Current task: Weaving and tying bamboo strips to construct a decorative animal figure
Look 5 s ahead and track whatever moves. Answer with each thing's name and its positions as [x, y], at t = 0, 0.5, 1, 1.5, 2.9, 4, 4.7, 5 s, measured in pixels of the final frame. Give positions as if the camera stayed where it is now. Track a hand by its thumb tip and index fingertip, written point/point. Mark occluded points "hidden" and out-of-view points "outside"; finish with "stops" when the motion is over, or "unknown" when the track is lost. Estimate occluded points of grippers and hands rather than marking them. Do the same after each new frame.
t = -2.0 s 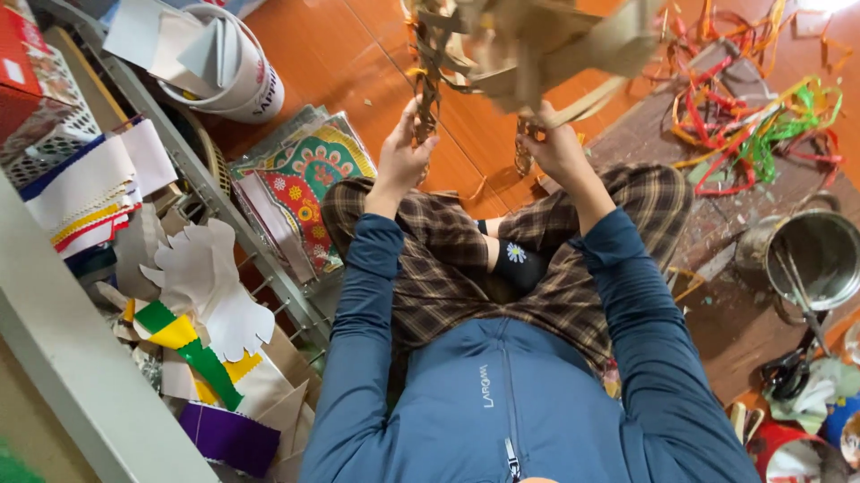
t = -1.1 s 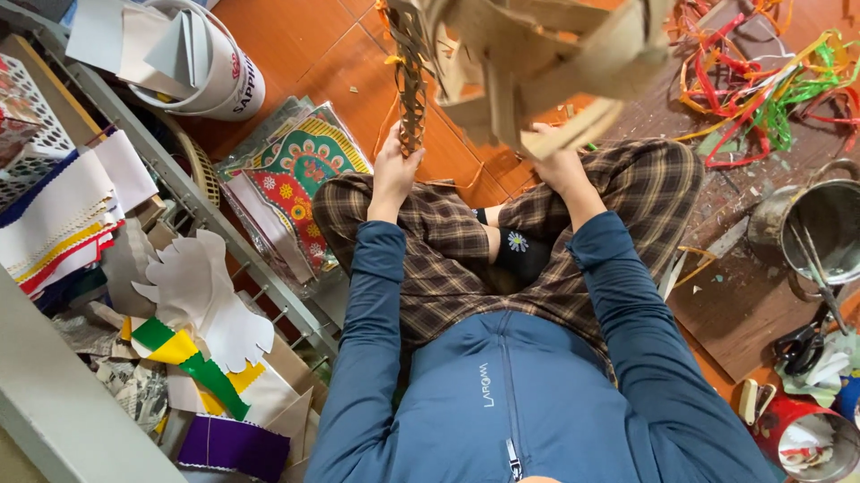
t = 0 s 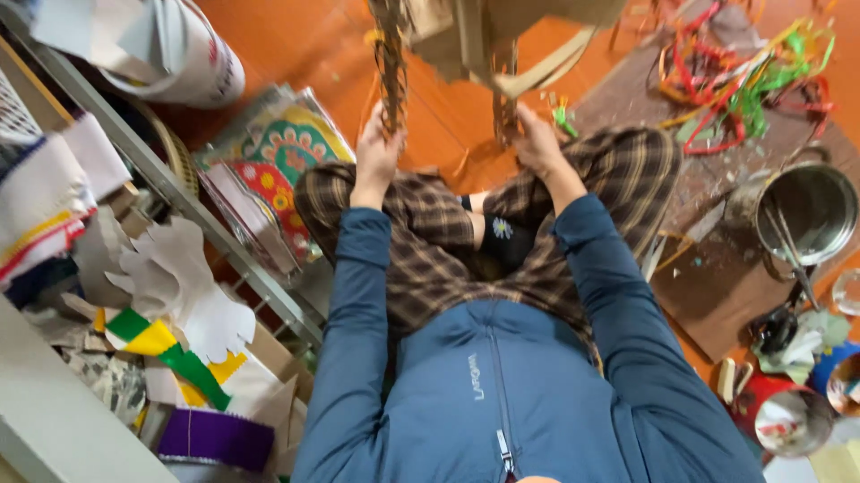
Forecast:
woven bamboo animal frame: [470, 34] [391, 88] outside stops
orange tying ribbon: [460, 164] [448, 165] [428, 163] [415, 164] [388, 57] [400, 90] hidden hidden
left hand: [410, 129]/[395, 99] [393, 134]/[372, 94] [394, 133]/[394, 124] [406, 143]/[400, 152] [432, 56]/[452, 37] [447, 83]/[450, 74] [399, 56]/[396, 47] [404, 42]/[394, 29]
right hand: [502, 131]/[499, 104] [494, 144]/[490, 150] [461, 143]/[464, 141] [463, 153]/[457, 148] [424, 67]/[417, 64] [434, 133]/[426, 121] [429, 78]/[444, 86] [407, 49]/[423, 59]

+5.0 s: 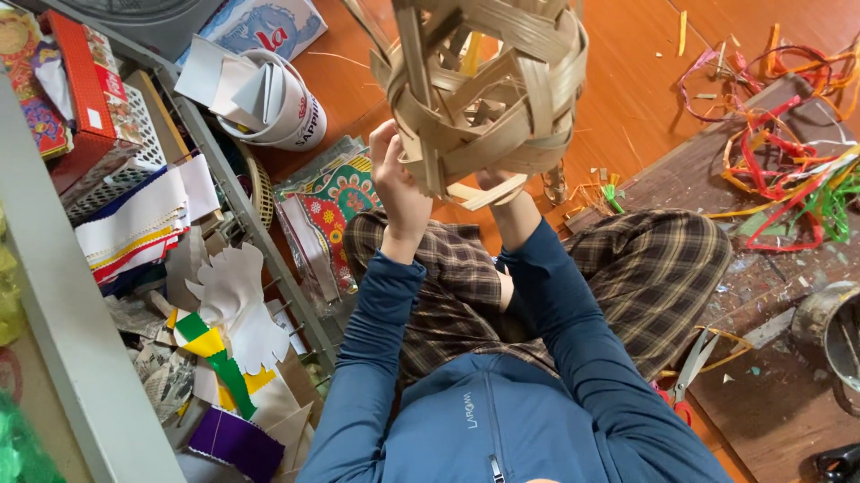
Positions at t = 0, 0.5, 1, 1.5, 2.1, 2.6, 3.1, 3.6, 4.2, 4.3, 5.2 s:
orange tying ribbon: hidden hidden hidden [515, 201] [471, 200] [520, 249] [518, 230] [529, 243] [489, 223] [492, 234] [426, 208]
left hand: [435, 142]/[427, 134] [430, 138]/[427, 130] [431, 140]/[435, 141] [443, 139]/[437, 143] [448, 149]/[443, 157] [455, 151]/[455, 151] [452, 159]/[443, 156] [446, 150]/[450, 143] [422, 135]/[419, 142] [425, 143]/[418, 154] [418, 181]/[420, 184]
right hand: [445, 138]/[457, 146] [454, 138]/[467, 148] [459, 135]/[470, 147] [457, 143]/[470, 140] [451, 179]/[446, 180] [445, 187]/[423, 179] [461, 157]/[457, 164] [455, 156]/[439, 140] [484, 140]/[492, 156] [484, 140]/[492, 156] [466, 198]/[453, 192]

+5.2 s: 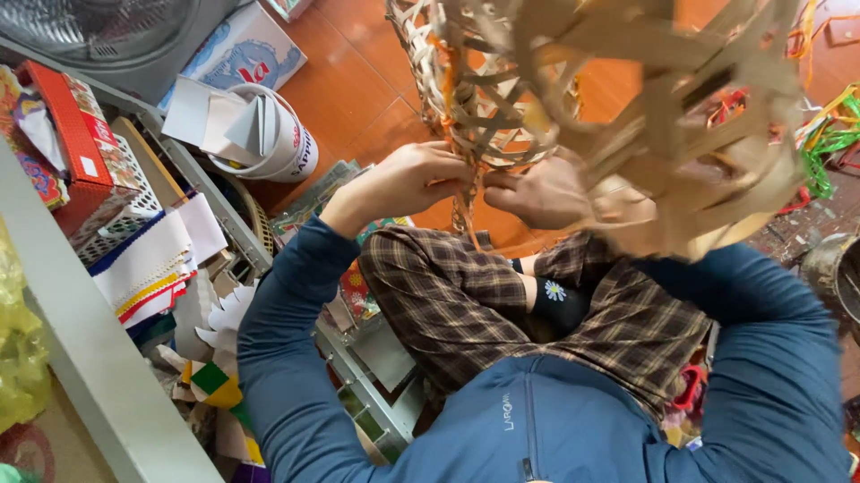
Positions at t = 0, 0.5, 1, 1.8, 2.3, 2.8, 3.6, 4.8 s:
orange tying ribbon: [470, 215] [478, 182] [475, 173] [492, 187] [493, 191] [489, 189] [490, 174] [441, 154]
left hand: [467, 188]/[467, 190] [459, 180]/[454, 182] [459, 190]/[462, 196] [499, 193]/[501, 190] [499, 181]/[500, 179] [484, 178]/[487, 174] [460, 174]/[460, 177] [441, 173]/[425, 140]
right hand: [505, 199]/[491, 195] [512, 197]/[501, 201] [514, 193]/[495, 192] [504, 197]/[496, 189] [505, 185]/[503, 192] [502, 187]/[495, 184] [520, 172]/[524, 182] [643, 185]/[653, 163]

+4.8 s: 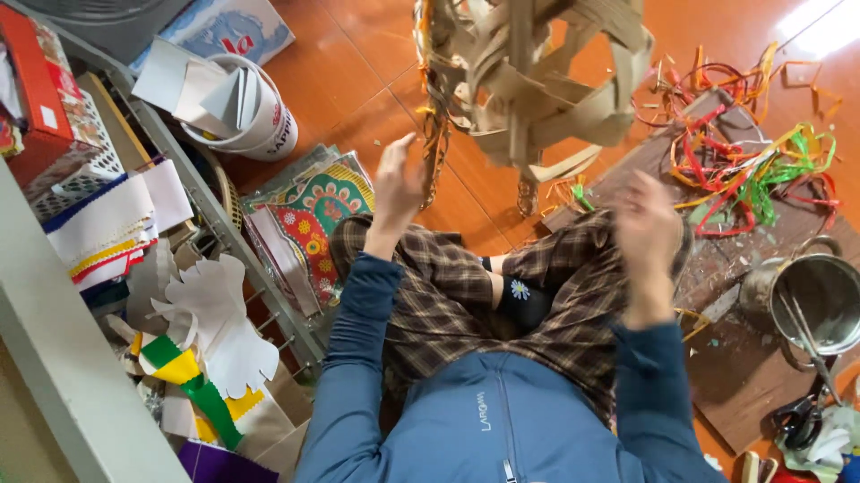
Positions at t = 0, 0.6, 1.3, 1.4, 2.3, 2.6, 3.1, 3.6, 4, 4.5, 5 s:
woven bamboo animal frame: [517, 81] [517, 81] [517, 81] [517, 81] [517, 81] [517, 81] [517, 81] [517, 81] [515, 58] [519, 86] [507, 86]
orange tying ribbon: [430, 141] [445, 132] [436, 130] [436, 130] [429, 128] [439, 177] [518, 244] [492, 273] stops
red-handled scissors: hidden [659, 349] [675, 359] [693, 356] [462, 166] [507, 235] [670, 348] [648, 389] stops
left hand: [427, 163]/[416, 128] [460, 135]/[446, 115] [461, 146]/[458, 148] [461, 150]/[460, 152] [452, 153]/[453, 158] [443, 171]/[446, 176] [524, 232]/[519, 218] [436, 208]/[414, 190] [439, 200]/[431, 175] [501, 146]/[417, 46] [497, 141]/[465, 71]
right hand: [614, 200]/[626, 181] [670, 332]/[678, 325] [661, 378]/[685, 357] [680, 353]/[691, 340] [478, 192]/[465, 170] [492, 253]/[499, 229] [657, 359]/[667, 361] [524, 217]/[546, 176] [499, 212]/[514, 191] [658, 108]/[554, 67] [600, 64]/[507, 54]

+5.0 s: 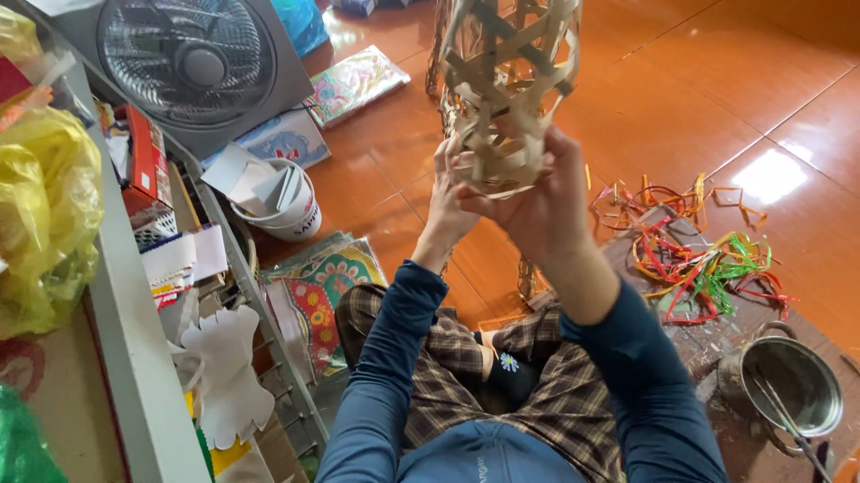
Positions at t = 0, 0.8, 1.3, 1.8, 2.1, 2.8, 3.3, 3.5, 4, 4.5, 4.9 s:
woven bamboo animal frame: [500, 101] [510, 110] [513, 111] [511, 108] [512, 99] [503, 86] [502, 85] [509, 97] [508, 144] [501, 168] [505, 162]
orange tying ribbon: [500, 322] [500, 322] [500, 322] [500, 322] [500, 322] [500, 322] [500, 322] [500, 322] [500, 322] [500, 322] [478, 255]
left hand: [497, 197]/[471, 146] [530, 167]/[461, 103] [489, 108]/[485, 75] [465, 125]/[471, 105] [457, 112]/[467, 90] [459, 128]/[458, 108] [454, 146]/[453, 150] [450, 134]/[449, 129] [455, 122]/[453, 132] [456, 188]/[457, 192] [396, 209]/[396, 208]
right hand: [559, 115]/[501, 113] [540, 105]/[534, 86] [526, 80]/[513, 45] [526, 110]/[531, 81] [498, 116]/[502, 93] [603, 114]/[521, 88] [542, 118]/[492, 111] [576, 121]/[514, 99] [571, 263]/[564, 259] [536, 241]/[531, 234] [480, 266]/[469, 271]

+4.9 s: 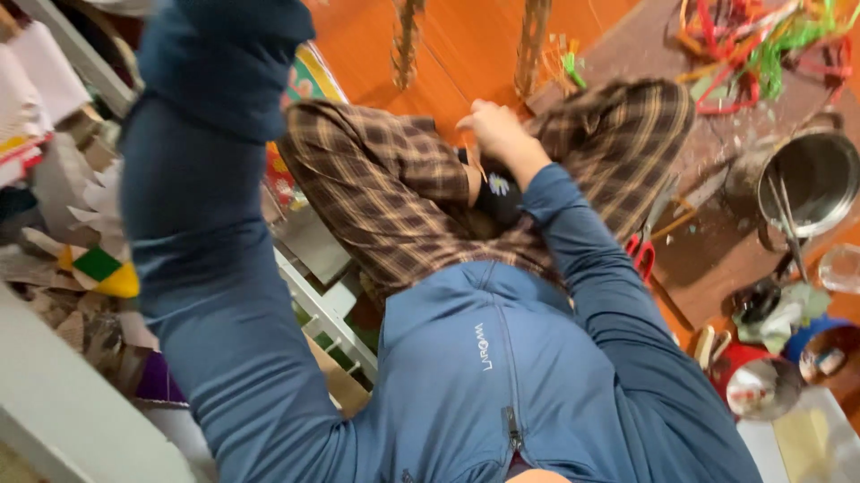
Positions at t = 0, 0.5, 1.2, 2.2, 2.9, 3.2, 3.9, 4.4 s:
woven bamboo animal frame: [531, 40] outside outside outside outside outside outside outside
orange tying ribbon: [473, 148] [438, 143] [556, 78] [501, 12] [396, 119] [472, 29] [511, 43] [517, 44]
left hand: [356, 74]/[355, 74] outside outside outside outside outside outside outside
right hand: [475, 131]/[462, 137] [452, 129]/[442, 132] [529, 43]/[527, 44] outside outside outside outside outside

